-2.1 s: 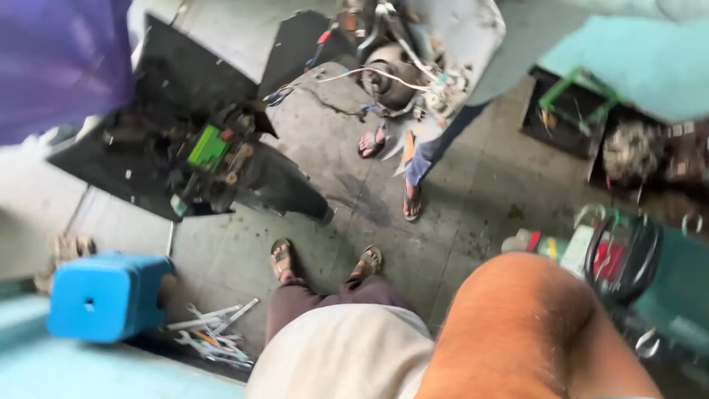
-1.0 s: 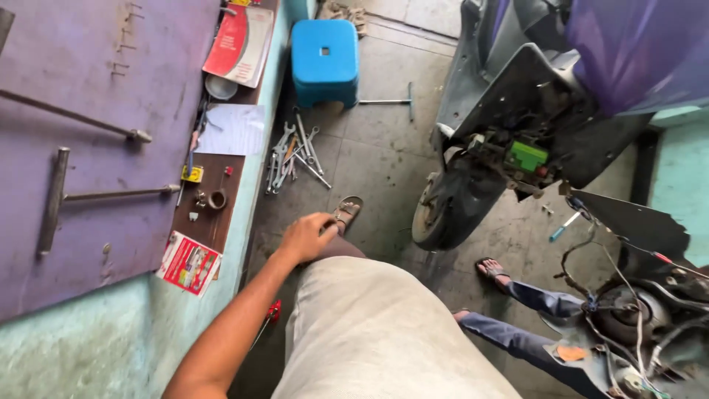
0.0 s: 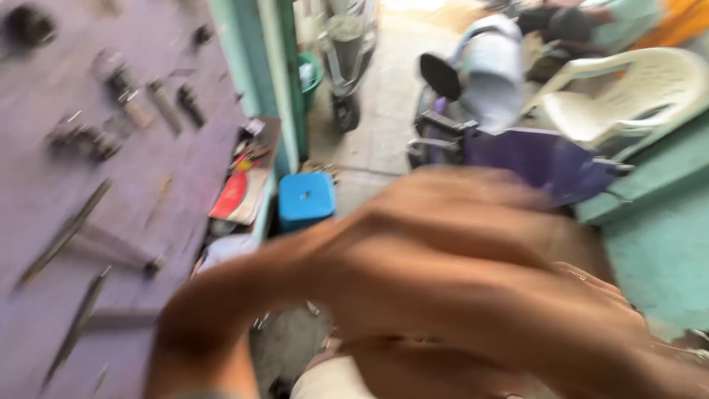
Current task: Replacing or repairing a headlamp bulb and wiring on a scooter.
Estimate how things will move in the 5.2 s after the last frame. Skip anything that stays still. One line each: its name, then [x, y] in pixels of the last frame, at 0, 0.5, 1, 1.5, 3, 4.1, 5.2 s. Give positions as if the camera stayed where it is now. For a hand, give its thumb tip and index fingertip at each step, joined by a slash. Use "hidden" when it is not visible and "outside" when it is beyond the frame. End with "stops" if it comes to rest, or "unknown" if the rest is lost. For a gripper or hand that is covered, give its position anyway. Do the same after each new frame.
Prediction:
roll of black electrical tape: [214, 260] [214, 260] [220, 259] [226, 258] [349, 233] outside outside
white bulb socket with wires: [608, 389] [608, 389] [608, 389] [608, 389] [608, 389] [608, 389] outside
left hand: [462, 337]/[519, 296] [458, 168]/[489, 143] [418, 145]/[440, 142] [242, 259]/[226, 244] [355, 253]/[348, 225] outside outside
right hand: [524, 317]/[519, 270] [513, 311]/[526, 265] [488, 289]/[492, 248] [432, 278]/[412, 267] [462, 298]/[444, 285] outside outside

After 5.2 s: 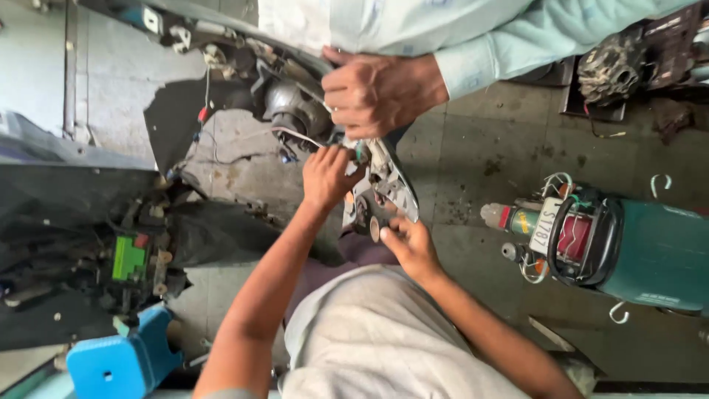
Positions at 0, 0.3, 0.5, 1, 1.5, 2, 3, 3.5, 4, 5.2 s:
roll of black electrical tape: [378, 228] [381, 221] [381, 234] [337, 232] hidden hidden hidden hidden hidden [272, 304]
white bulb socket with wires: [360, 155] [359, 169] [341, 183] [310, 235] [315, 280] [312, 325] [269, 344] [276, 311] [262, 318] [221, 369]
left hand: [362, 168]/[352, 158] [357, 181]/[345, 168] [348, 191]/[331, 177] [320, 239]/[306, 221] [320, 281]/[312, 252] [300, 302]/[298, 284] [278, 339]/[268, 327] [307, 317]/[285, 270] [300, 307]/[288, 277] [275, 329]/[256, 292]
right hand: [385, 234]/[385, 213] [387, 225]/[389, 209] [386, 235]/[385, 213] [342, 234]/[331, 209] [341, 256]/[332, 252] [339, 294]/[331, 287] [315, 298]/[314, 284] [310, 289]/[307, 272] [303, 288]/[294, 278] [289, 321]/[291, 306]

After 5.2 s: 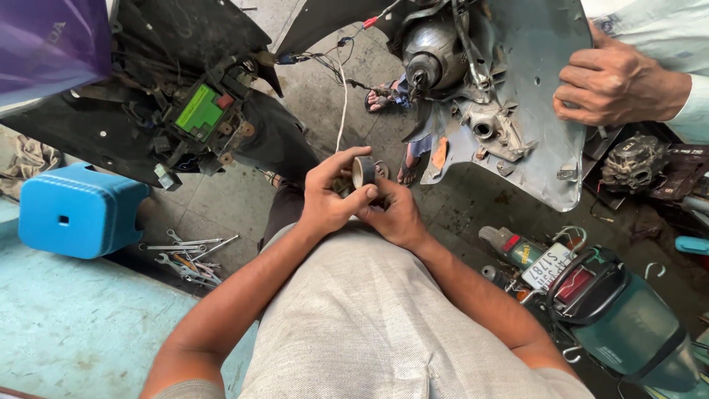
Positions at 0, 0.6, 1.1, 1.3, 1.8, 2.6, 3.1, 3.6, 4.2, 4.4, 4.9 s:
roll of black electrical tape: [363, 172] [369, 182] [370, 183] [371, 184] [373, 184] [383, 181] [375, 172] [362, 164] [375, 174] stops
left hand: [374, 190]/[367, 149] [367, 201]/[370, 150] [367, 202]/[365, 147] [369, 203]/[372, 155] [372, 203]/[379, 161] [379, 205]/[400, 155] [390, 194]/[380, 159] [389, 188]/[349, 155] [384, 201]/[374, 155] [384, 199]/[386, 155] [379, 199]/[383, 154]
right hand: [359, 201]/[361, 190] [379, 197]/[378, 166] [376, 198]/[387, 178] [379, 198]/[391, 179] [390, 183]/[397, 178] [411, 178]/[415, 174] [428, 199]/[431, 194] [416, 159]/[410, 150] [398, 179]/[404, 115] [404, 180]/[389, 121] [397, 160]/[392, 123]

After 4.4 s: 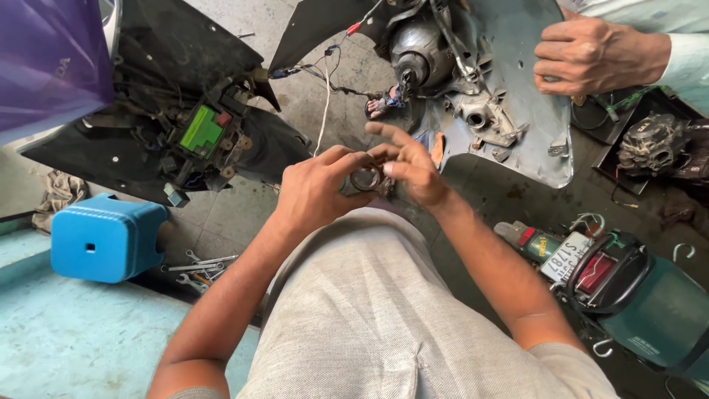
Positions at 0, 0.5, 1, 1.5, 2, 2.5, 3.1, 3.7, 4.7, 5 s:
roll of black electrical tape: [366, 176] [364, 177] [351, 175] [354, 164] [363, 171] [364, 171] [359, 174] [360, 161] [340, 148] [313, 162]
left hand: [373, 198]/[369, 155] [368, 198]/[366, 155] [363, 186]/[366, 150] [365, 181]/[354, 150] [375, 190]/[358, 156] [367, 188]/[359, 155] [367, 184]/[363, 155] [369, 162]/[360, 153] [360, 160]/[327, 109] [337, 175]/[304, 128]
right hand: [392, 178]/[371, 124] [383, 159]/[375, 125] [404, 167]/[406, 129] [407, 167]/[415, 137] [394, 158]/[403, 134] [377, 161]/[407, 125] [369, 172]/[376, 167] [375, 162]/[378, 162] [364, 145]/[374, 104] [328, 161]/[327, 118]

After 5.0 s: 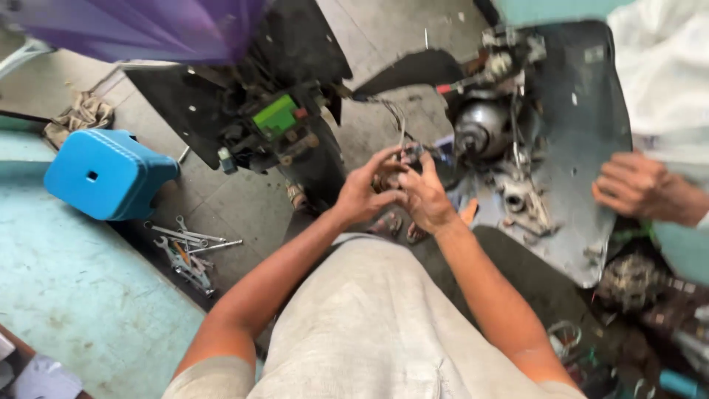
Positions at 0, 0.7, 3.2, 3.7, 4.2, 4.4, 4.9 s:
roll of black electrical tape: [388, 175] [116, 107] hidden hidden hidden hidden hidden
white bulb socket with wires: hidden [307, 197] [282, 160] [284, 172] [297, 184] [307, 187] [327, 207]
short strip of black tape: hidden [97, 30] hidden [325, 180] [348, 171] [352, 169] [372, 192]
left hand: [403, 195]/[397, 144] [293, 181]/[302, 180] [270, 131]/[293, 134] [259, 130]/[307, 137] [283, 161]/[317, 152] [288, 159]/[317, 148] [302, 193]/[325, 172]
right hand: [403, 180]/[412, 147] [106, 131]/[109, 33] unknown

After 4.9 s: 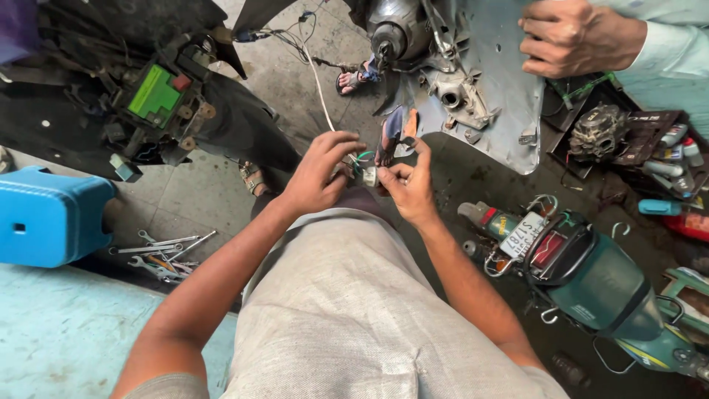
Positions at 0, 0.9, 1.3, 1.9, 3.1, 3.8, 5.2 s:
white bulb socket with wires: [371, 176] [382, 179] [386, 167] [391, 160] [375, 154] [367, 152] [357, 155]
short strip of black tape: [408, 141] [422, 153] [425, 148] [439, 150] [391, 145] [378, 138] [361, 141]
left hand: [342, 175]/[359, 144] [364, 178]/[375, 162] [372, 168]/[402, 148] [377, 158]/[383, 148] [365, 163]/[363, 151] [364, 164]/[362, 153] [360, 165]/[349, 148]
right hand: [381, 171]/[406, 141] [392, 176]/[416, 156] [387, 173]/[424, 145] [398, 163]/[436, 145] [383, 158]/[386, 149] [374, 150]/[379, 136] [369, 157]/[368, 146]

